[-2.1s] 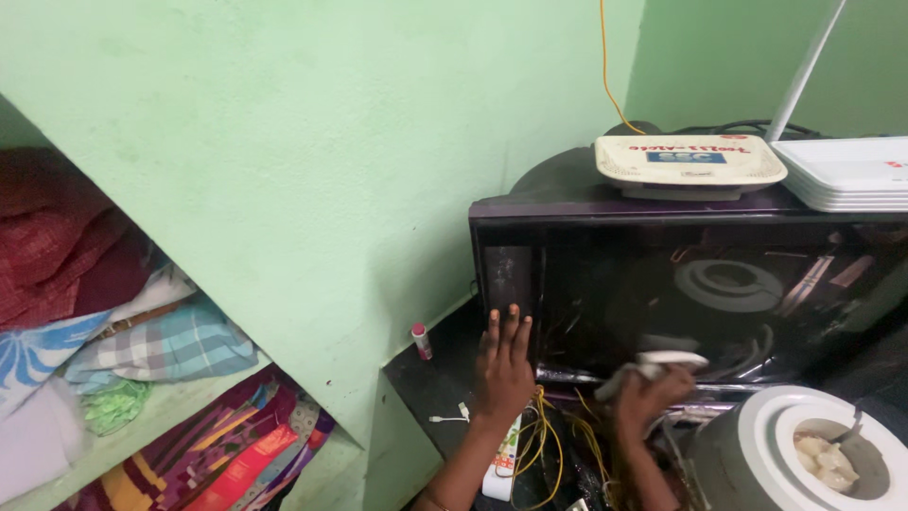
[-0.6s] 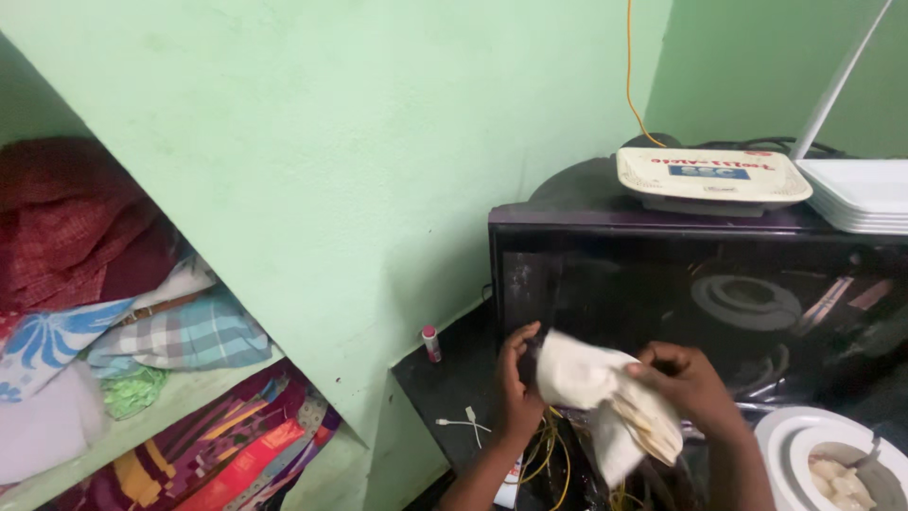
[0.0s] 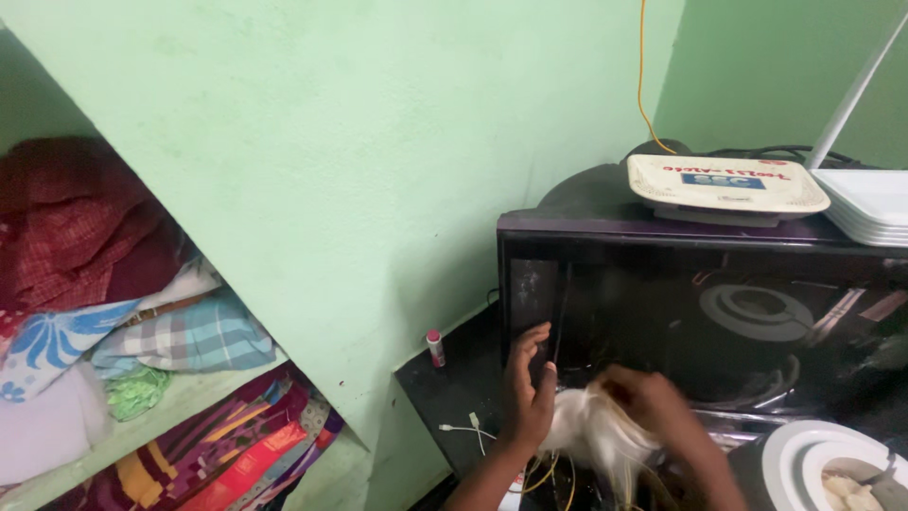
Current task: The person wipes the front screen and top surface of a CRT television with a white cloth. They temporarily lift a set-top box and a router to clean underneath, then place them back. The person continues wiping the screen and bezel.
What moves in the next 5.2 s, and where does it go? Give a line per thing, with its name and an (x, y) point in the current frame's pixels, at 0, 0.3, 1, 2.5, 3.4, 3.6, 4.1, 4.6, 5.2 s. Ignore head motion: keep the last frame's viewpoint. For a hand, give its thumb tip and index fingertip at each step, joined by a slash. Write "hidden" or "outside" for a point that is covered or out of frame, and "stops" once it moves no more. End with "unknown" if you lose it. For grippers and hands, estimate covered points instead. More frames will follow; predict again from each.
white cloth: (600, 433) (722, 384) (599, 391) (603, 398) (634, 371) (716, 309) (617, 337) (751, 303) (595, 273)
left hand: (548, 360)/(542, 332) (546, 360)/(542, 331) (607, 412)/(596, 364) (535, 378)/(506, 330) (536, 392)/(524, 346) (548, 398)/(541, 355) (543, 366)/(540, 332) (542, 283)/(569, 236) (544, 275)/(556, 224)
right hand: (606, 396)/(598, 387) (742, 401)/(738, 380) (613, 389)/(606, 381) (563, 392)/(544, 372) (641, 376)/(625, 374) (682, 335)/(684, 321) (608, 367)/(600, 357) (721, 300)/(729, 286) (555, 314)/(552, 279)

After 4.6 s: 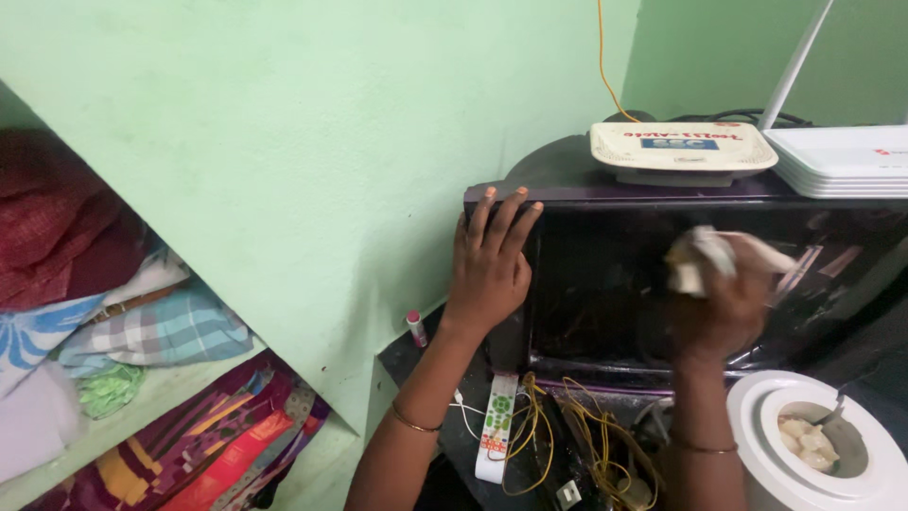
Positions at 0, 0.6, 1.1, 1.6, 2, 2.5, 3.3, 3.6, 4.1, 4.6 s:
white cloth: (717, 258) (568, 241) (632, 227) (737, 228) (596, 228) (531, 314) (507, 285) (508, 352) (518, 292) (482, 312)
left hand: (514, 253)/(536, 204) (516, 245)/(523, 193) (508, 249)/(520, 193) (500, 238)/(513, 194) (515, 262)/(469, 203) (461, 312)/(450, 290) (454, 326)/(444, 295) (437, 329)/(427, 301) (492, 335)/(472, 308) (499, 306)/(471, 283)
right hand: (689, 258)/(695, 243) (532, 284)/(526, 250) (599, 250)/(614, 203) (689, 225)/(712, 198) (556, 251)/(563, 212) (504, 353)/(493, 331) (488, 323)/(468, 302) (503, 384)/(484, 377) (506, 314)/(496, 310) (529, 287)/(513, 278)

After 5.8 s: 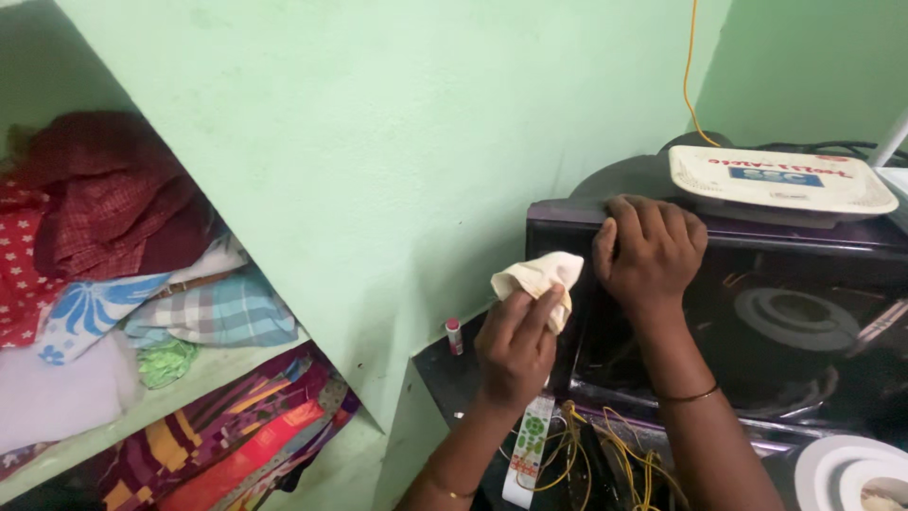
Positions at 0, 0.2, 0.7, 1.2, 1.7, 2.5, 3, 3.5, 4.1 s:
white cloth: (542, 280) (537, 408) (556, 334) (539, 369) (552, 363) (542, 285) (518, 287) (513, 267) (521, 296)
left hand: (544, 320)/(555, 297) (546, 378)/(552, 367) (551, 330)/(568, 297) (569, 313)/(538, 321) (547, 307)/(554, 288) (565, 290)/(559, 277) (570, 287)/(568, 279) (556, 272)/(553, 266) (568, 302)/(565, 302)

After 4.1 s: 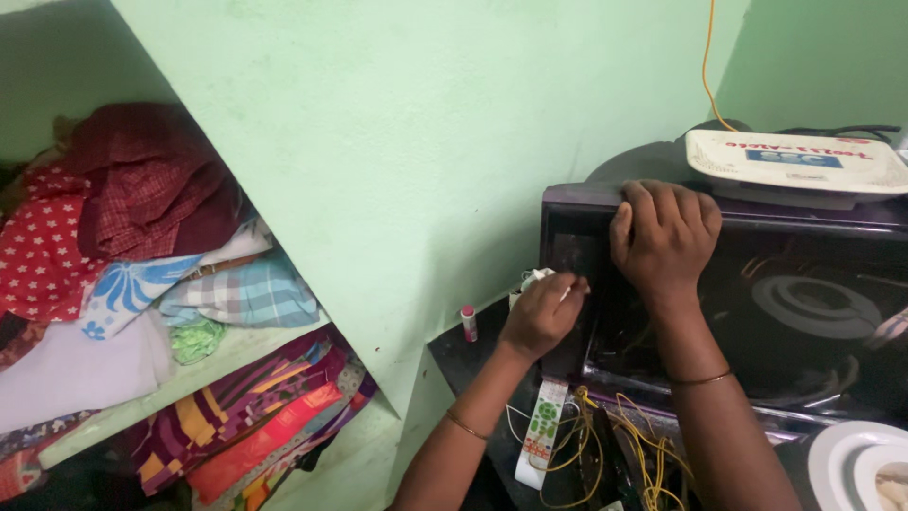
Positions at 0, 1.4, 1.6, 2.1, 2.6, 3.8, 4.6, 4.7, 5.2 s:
white cloth: (536, 282) (544, 263) (552, 294) (552, 332) (550, 336) (550, 332) (551, 318) (551, 326) (561, 356)
left hand: (583, 289)/(580, 289) (561, 245)/(568, 230) (582, 267)/(585, 260) (580, 274)/(586, 268) (576, 265)/(567, 267) (574, 272)/(546, 290) (573, 253)/(547, 271) (574, 263)/(549, 281) (569, 293)/(563, 296)
right hand: (625, 200)/(633, 190) (626, 203)/(632, 191) (626, 202)/(635, 193) (629, 200)/(638, 193) (628, 202)/(634, 196) (626, 205)/(632, 193) (624, 203)/(633, 196) (624, 203)/(633, 196) (617, 281)/(624, 254)

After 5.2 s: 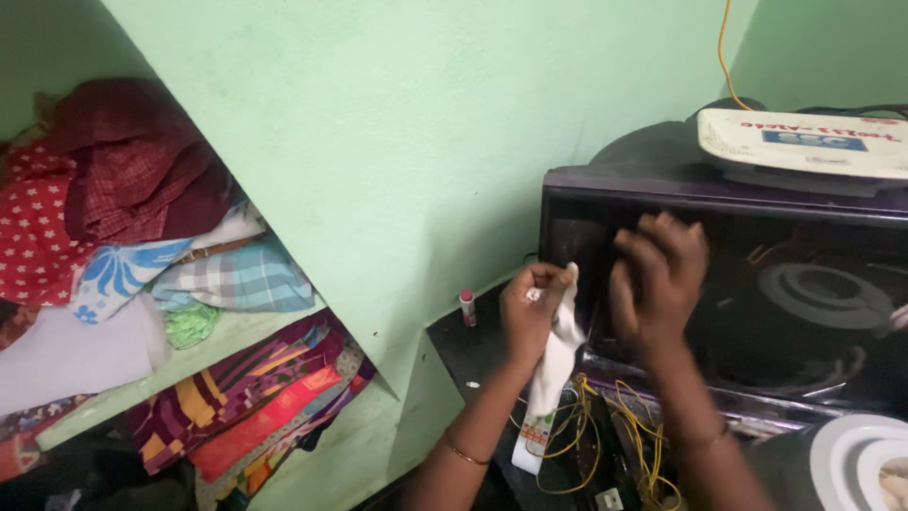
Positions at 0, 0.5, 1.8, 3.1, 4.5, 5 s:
white cloth: (559, 341) (617, 239) (572, 316) (605, 294) (620, 244) (605, 294)
left hand: (568, 277)/(562, 280) (567, 265)/(570, 224) (575, 240)/(588, 170) (577, 244)/(584, 172) (586, 259)/(580, 173) (571, 229)/(580, 174)
right hand: (618, 265)/(626, 237) (623, 258)/(613, 230) (577, 357)/(555, 329) (585, 325)/(561, 302) (586, 227)/(597, 175) (561, 283)/(594, 250)

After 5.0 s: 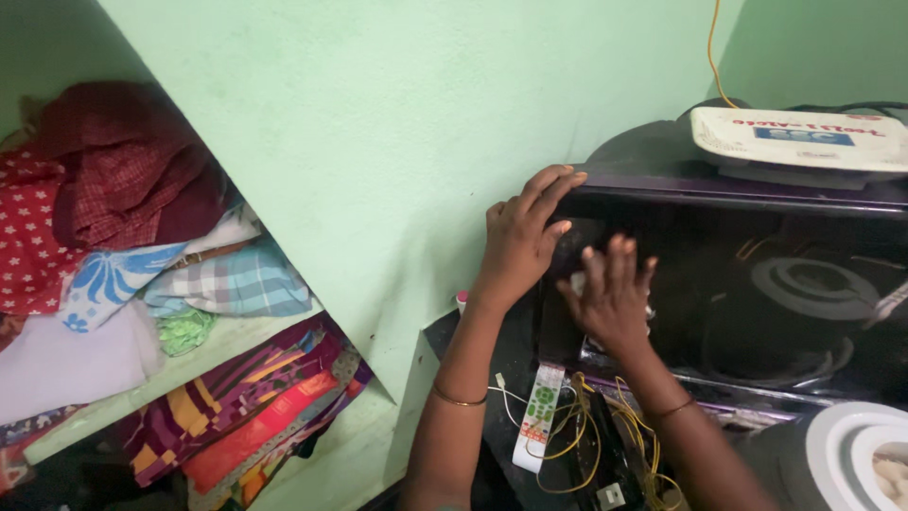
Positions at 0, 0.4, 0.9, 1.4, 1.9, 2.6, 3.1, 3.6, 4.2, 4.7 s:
white cloth: (603, 291) (625, 351) (693, 278) (647, 320) (702, 256) outside outside outside outside outside
left hand: (569, 228)/(577, 174) (569, 224)/(577, 171) (576, 222)/(578, 173) (575, 221)/(574, 174) (580, 219)/(579, 172) (638, 224)/(632, 176) (699, 225)/(696, 171) outside (836, 356)/(831, 292) (811, 365)/(823, 308)
right hand: (560, 282)/(591, 249) (583, 354)/(542, 343) (618, 238)/(618, 233) (565, 313)/(557, 289) (599, 275)/(591, 256) outside/(885, 279) outside outside outside (903, 421)/outside

